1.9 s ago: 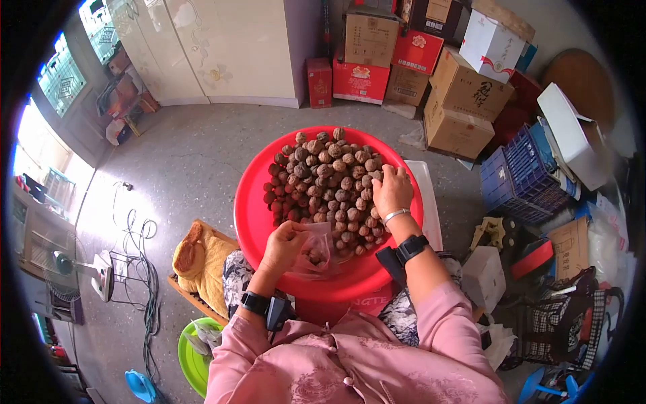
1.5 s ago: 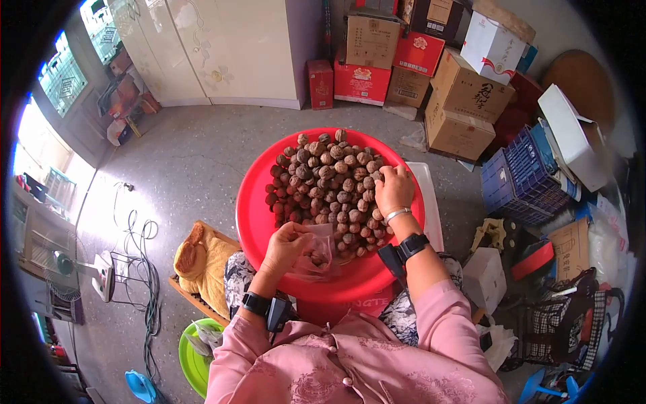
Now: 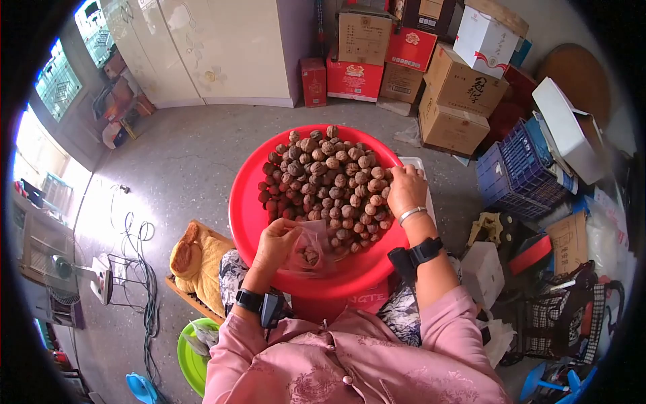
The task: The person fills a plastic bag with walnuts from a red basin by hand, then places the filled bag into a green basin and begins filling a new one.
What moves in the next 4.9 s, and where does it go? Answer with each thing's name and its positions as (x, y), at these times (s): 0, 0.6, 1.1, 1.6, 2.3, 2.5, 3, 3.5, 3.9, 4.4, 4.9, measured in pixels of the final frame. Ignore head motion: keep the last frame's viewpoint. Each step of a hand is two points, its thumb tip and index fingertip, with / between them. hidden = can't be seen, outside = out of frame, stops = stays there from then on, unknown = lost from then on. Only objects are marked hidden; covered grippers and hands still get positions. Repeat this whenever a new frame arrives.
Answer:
brown walnut: hidden hidden (377, 172) (336, 211) (301, 245) (302, 245) (302, 245) (302, 245) (302, 246) hidden hidden
brown walnut: hidden hidden hidden hidden hidden hidden hidden hidden (360, 194) (319, 217) hidden
right hand: (394, 182)/(395, 175) (403, 180)/(404, 176) (380, 179)/(378, 162) (335, 210)/(338, 202) (347, 205)/(351, 200) (370, 193)/(379, 186) (371, 198)/(382, 191) (382, 195)/(386, 186) (358, 197)/(358, 187) (323, 223)/(324, 212) (365, 189)/(368, 180)

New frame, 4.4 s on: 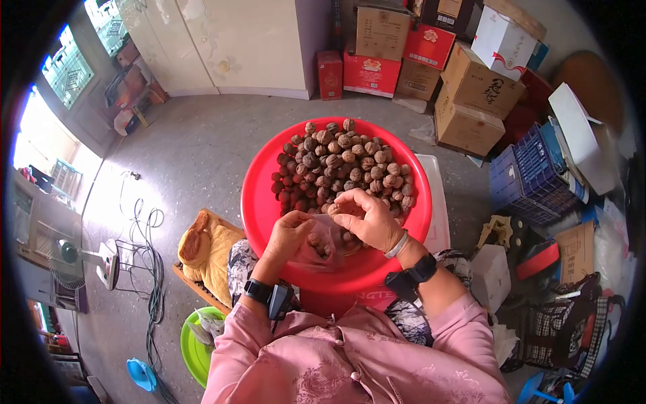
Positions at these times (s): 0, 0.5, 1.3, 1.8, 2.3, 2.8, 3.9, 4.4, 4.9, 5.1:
brown walnut: hidden hidden (386, 180) (372, 180) (332, 210) hidden hidden hidden hidden hidden
brown walnut: hidden hidden hidden hidden hidden hidden (383, 166) (356, 190) (330, 210) hidden
right hand: (338, 217)/(339, 205) (381, 185)/(384, 176) (386, 183)/(392, 172) (374, 178)/(373, 180) (339, 216)/(339, 202) (376, 181)/(381, 176) (383, 171)/(387, 158) (354, 192)/(358, 187) (337, 216)/(337, 200) (342, 214)/(345, 202)

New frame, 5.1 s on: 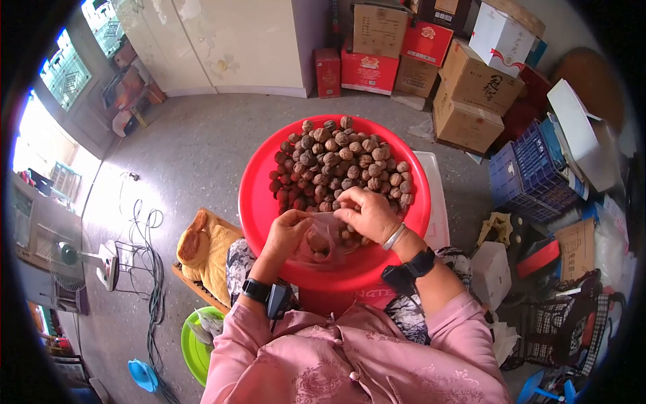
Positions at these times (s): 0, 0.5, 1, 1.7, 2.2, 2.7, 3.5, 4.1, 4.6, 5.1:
brown walnut: hidden hidden hidden (342, 208) (322, 235) hidden hidden hidden hidden hidden
brown walnut: hidden hidden hidden hidden hidden hidden (367, 174) (326, 214) (319, 233) hidden
right hand: (339, 212)/(342, 200) (378, 201)/(387, 198) (381, 196)/(385, 190) (344, 212)/(344, 204) (341, 211)/(344, 201) (377, 178)/(383, 170) (366, 176)/(370, 166) (329, 219)/(328, 207) (332, 236)/(341, 235) (334, 245)/(335, 246)

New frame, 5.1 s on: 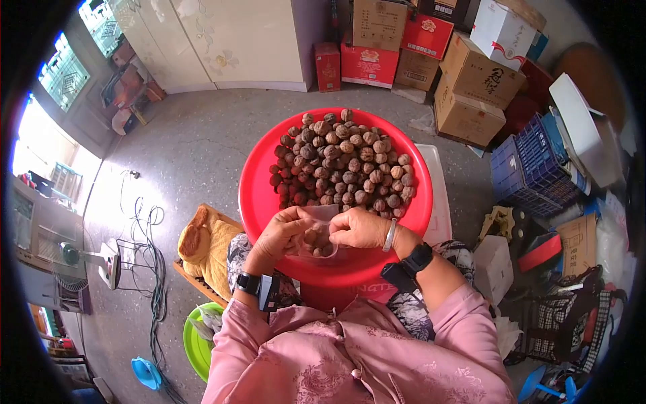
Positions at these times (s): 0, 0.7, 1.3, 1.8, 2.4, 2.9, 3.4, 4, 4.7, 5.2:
brown walnut: hidden hidden (368, 178) (323, 222) hidden hidden hidden hidden hidden hidden
right hand: (335, 238)/(336, 240) (373, 178)/(385, 171) (367, 178)/(377, 171) (327, 224)/(329, 209) (340, 223)/(334, 214) (368, 185)/(378, 181) (365, 184)/(374, 184) (353, 189)/(357, 183) (342, 228)/(337, 216) (331, 227)/(331, 222)

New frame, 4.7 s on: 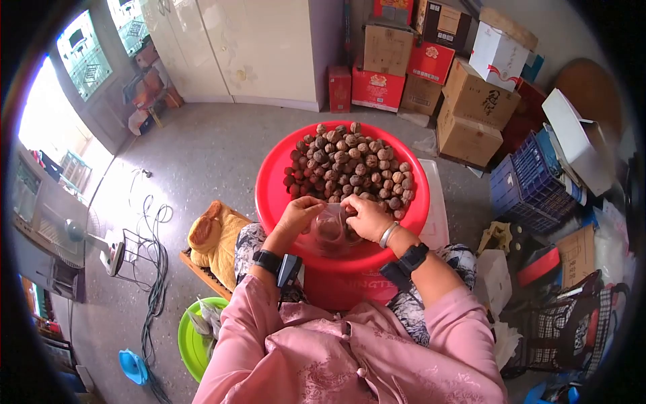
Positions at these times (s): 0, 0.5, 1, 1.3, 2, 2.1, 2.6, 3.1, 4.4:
clear plastic zip bag: (330, 228) (328, 227) (329, 225) (326, 227) (328, 225) (329, 224) (330, 225) (330, 226) (182, 273)
left hand: (322, 203)/(323, 205) (320, 207)/(319, 205) (318, 231)/(315, 217) (308, 221)/(305, 220) (313, 227)/(312, 223) (310, 222)/(309, 222) (314, 222)/(310, 218) (322, 221)/(319, 218) (161, 266)/(162, 270)
right hand: (348, 217)/(344, 205) (338, 216)/(338, 212) (335, 208)/(337, 208) (338, 209)/(340, 207) (339, 209)/(340, 207) (339, 207)/(338, 203) (335, 212)/(336, 211) (334, 213)/(336, 212) (331, 235)/(336, 232)

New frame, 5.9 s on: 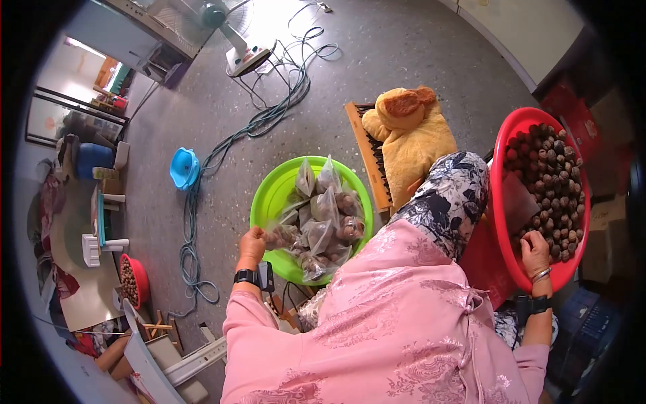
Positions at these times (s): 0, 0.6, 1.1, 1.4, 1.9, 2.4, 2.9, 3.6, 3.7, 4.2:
clear plastic zip bag: (282, 237) (294, 245) (293, 244) (293, 244) (295, 244) (294, 245) (294, 245) hidden hidden hidden
left hand: (265, 234)/(263, 232) (292, 259)/(293, 259) (297, 256)/(294, 252) (289, 253)/(283, 245) (295, 252)/(293, 245) (288, 249)/(284, 238) (292, 252)/(291, 244) (328, 165)/(330, 156) (365, 146)/(368, 137) (535, 211)/(540, 208)
right hand: (525, 241)/(528, 239) (525, 241)/(528, 240) (525, 241)/(528, 240) (525, 241)/(527, 240) (524, 241)/(526, 241) (523, 241)/(526, 241) (524, 242)/(527, 242) (548, 237)/(549, 239) (552, 238)/(553, 241) (546, 229)/(550, 224)

